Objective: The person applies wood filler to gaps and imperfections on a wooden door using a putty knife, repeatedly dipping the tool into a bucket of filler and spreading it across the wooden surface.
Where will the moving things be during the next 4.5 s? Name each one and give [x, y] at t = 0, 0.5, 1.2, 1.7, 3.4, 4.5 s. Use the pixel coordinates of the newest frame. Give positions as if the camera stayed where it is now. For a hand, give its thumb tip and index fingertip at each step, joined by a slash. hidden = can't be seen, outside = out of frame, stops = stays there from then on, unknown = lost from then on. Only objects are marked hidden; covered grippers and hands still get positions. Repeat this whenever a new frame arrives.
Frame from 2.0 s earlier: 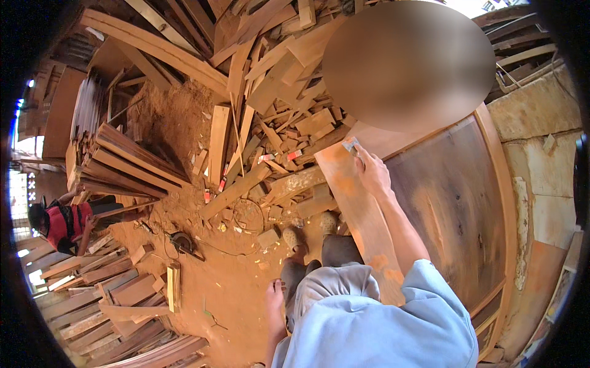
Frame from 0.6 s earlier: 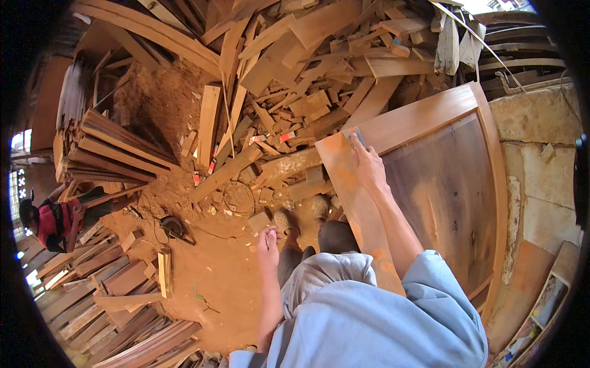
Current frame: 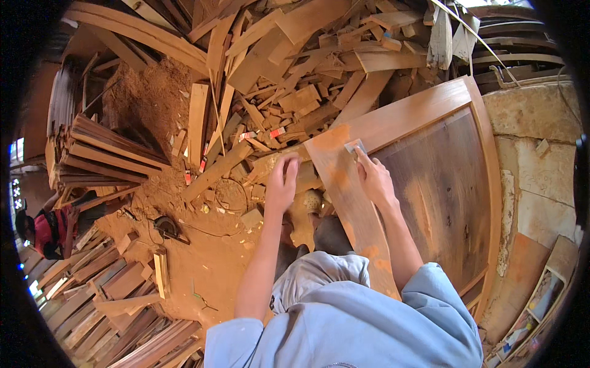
metal putty knife: [359, 155] [343, 150] [343, 139] [342, 138] [375, 166] [389, 189]
left hand: [294, 162]/[297, 158] [331, 110]/[335, 124] [332, 107]/[335, 122] [332, 106]/[333, 122] [334, 114]/[328, 125] [303, 159]/[292, 142]
right hand: [361, 168]/[360, 150] [344, 163]/[342, 143] [350, 155]/[342, 137] [351, 151]/[340, 133] [373, 172]/[375, 156] [386, 198]/[396, 181]

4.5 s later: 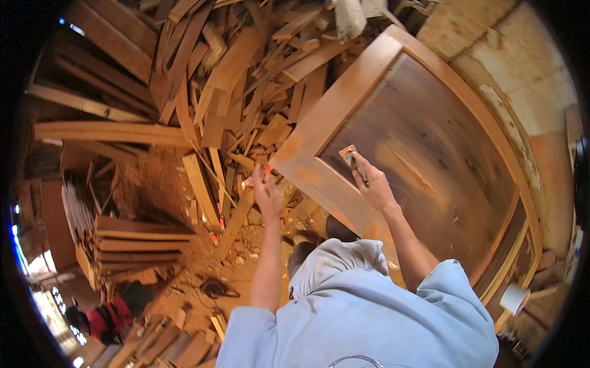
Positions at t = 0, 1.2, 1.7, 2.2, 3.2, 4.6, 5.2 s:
metal putty knife: [354, 164] [389, 343] outside [446, 354] [507, 319] [464, 333] [468, 322]
left hand: [271, 175]/[260, 166] [317, 260]/[316, 260] [397, 331]/[398, 325] [472, 310]/[476, 306] [492, 312]/[494, 307] [476, 330]/[476, 326] [476, 333]/[474, 330]
right hand: [355, 173]/[356, 154] [388, 349]/[388, 344] outside [444, 358]/[446, 352] [501, 326]/[504, 321] [464, 334]/[463, 332] [469, 323]/[463, 323]

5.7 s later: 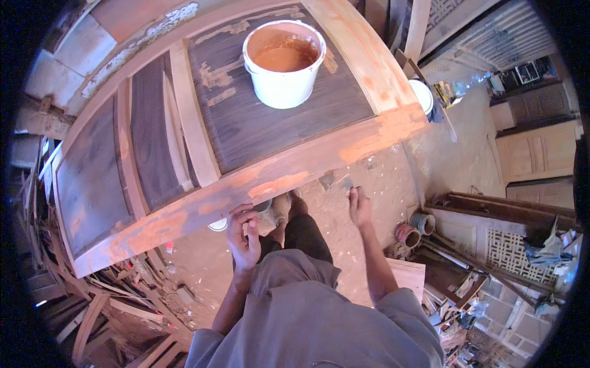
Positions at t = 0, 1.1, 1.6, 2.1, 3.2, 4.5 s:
metal putty knife: [349, 188] [311, 59] [316, 52] [278, 57] [304, 57] [303, 64]
left hand: [252, 221]/[255, 217] [189, 234]/[191, 228] [176, 202]/[176, 197] [183, 201]/[181, 197] stops
right hand: [352, 188]/[351, 195] [331, 83]/[321, 58] [340, 62]/[328, 46] [288, 56]/[290, 59] [312, 47]/[311, 60] [309, 52]/[315, 62]

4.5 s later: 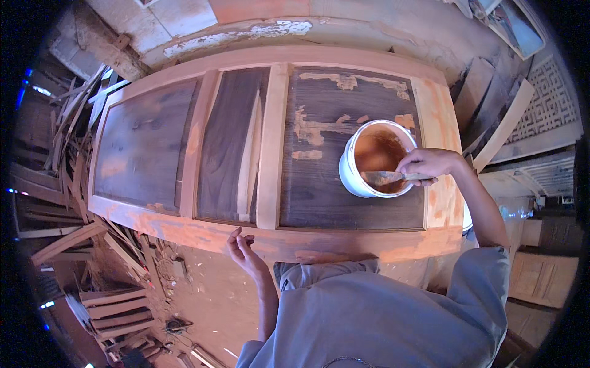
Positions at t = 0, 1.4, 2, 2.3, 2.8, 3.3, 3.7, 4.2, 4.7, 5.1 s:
metal putty knife: [395, 177] [412, 175] [401, 172] [395, 171] [414, 171] [403, 166] [394, 162] [406, 166] [374, 169] [393, 169]
left hand: [239, 236]/[240, 229] [243, 237]/[244, 230] [243, 252]/[244, 245] [239, 255]/[240, 249] [239, 240]/[241, 234] [244, 240]/[246, 233] [242, 239]/[243, 232] [246, 232]/[247, 226] [251, 232]/[252, 226] [244, 243]/[245, 236]
right hand: [405, 171]/[405, 179] [421, 189]/[424, 175] [397, 178]/[396, 177] [404, 171]/[399, 167] [427, 168]/[421, 169] [388, 179]/[389, 181] [402, 155]/[401, 161] [422, 170]/[415, 166] [386, 169]/[384, 168] [397, 165]/[402, 172]

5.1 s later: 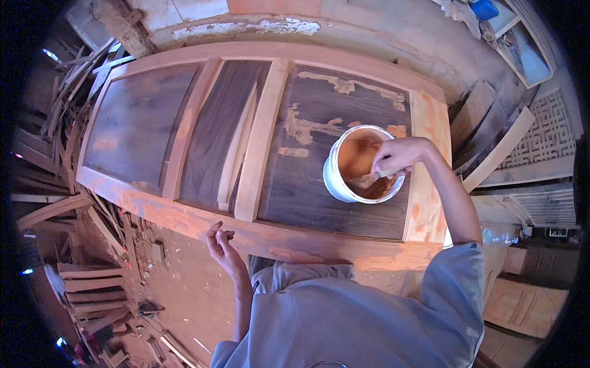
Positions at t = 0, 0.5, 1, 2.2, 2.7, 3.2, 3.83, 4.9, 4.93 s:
metal putty knife: [376, 176] [386, 173] [393, 188] [397, 178] [395, 186] [387, 188] [111, 223] [88, 196] [87, 194]
left hand: [218, 231]/[220, 224] [231, 218]/[232, 212] [242, 218]/[242, 211] [232, 224]/[232, 217] [201, 265]/[201, 261] [227, 295]/[227, 294] [170, 310]/[174, 310] [114, 257]/[118, 256] [114, 255]/[117, 254]
right hand: [381, 172]/[385, 179] [400, 177]/[395, 176] [408, 193]/[395, 197] [398, 193]/[405, 186] [399, 200]/[403, 192] [379, 195]/[386, 184] [108, 224]/[111, 218] [90, 202]/[88, 196] [90, 201]/[87, 195]

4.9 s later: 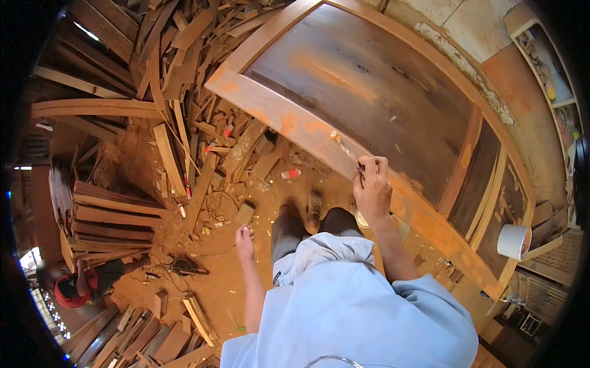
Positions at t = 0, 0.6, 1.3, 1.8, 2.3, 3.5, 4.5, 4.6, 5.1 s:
metal putty knife: [353, 158] [335, 97] [353, 91] [380, 93] [372, 95] [368, 76] [370, 75] [383, 81] [364, 86]
left hand: [245, 228]/[247, 225] [217, 148]/[220, 149] [202, 100]/[204, 101] [223, 67]/[223, 68] [265, 36]/[257, 32] [269, 34]/[259, 32] stops
right hand: [357, 173]/[362, 162] [336, 108]/[341, 101] [348, 91]/[357, 91] [375, 92]/[379, 98] [365, 96]/[373, 98] [369, 80]/[369, 78] [373, 82]/[367, 75] [387, 88]/[380, 82] [361, 93]/[365, 86]

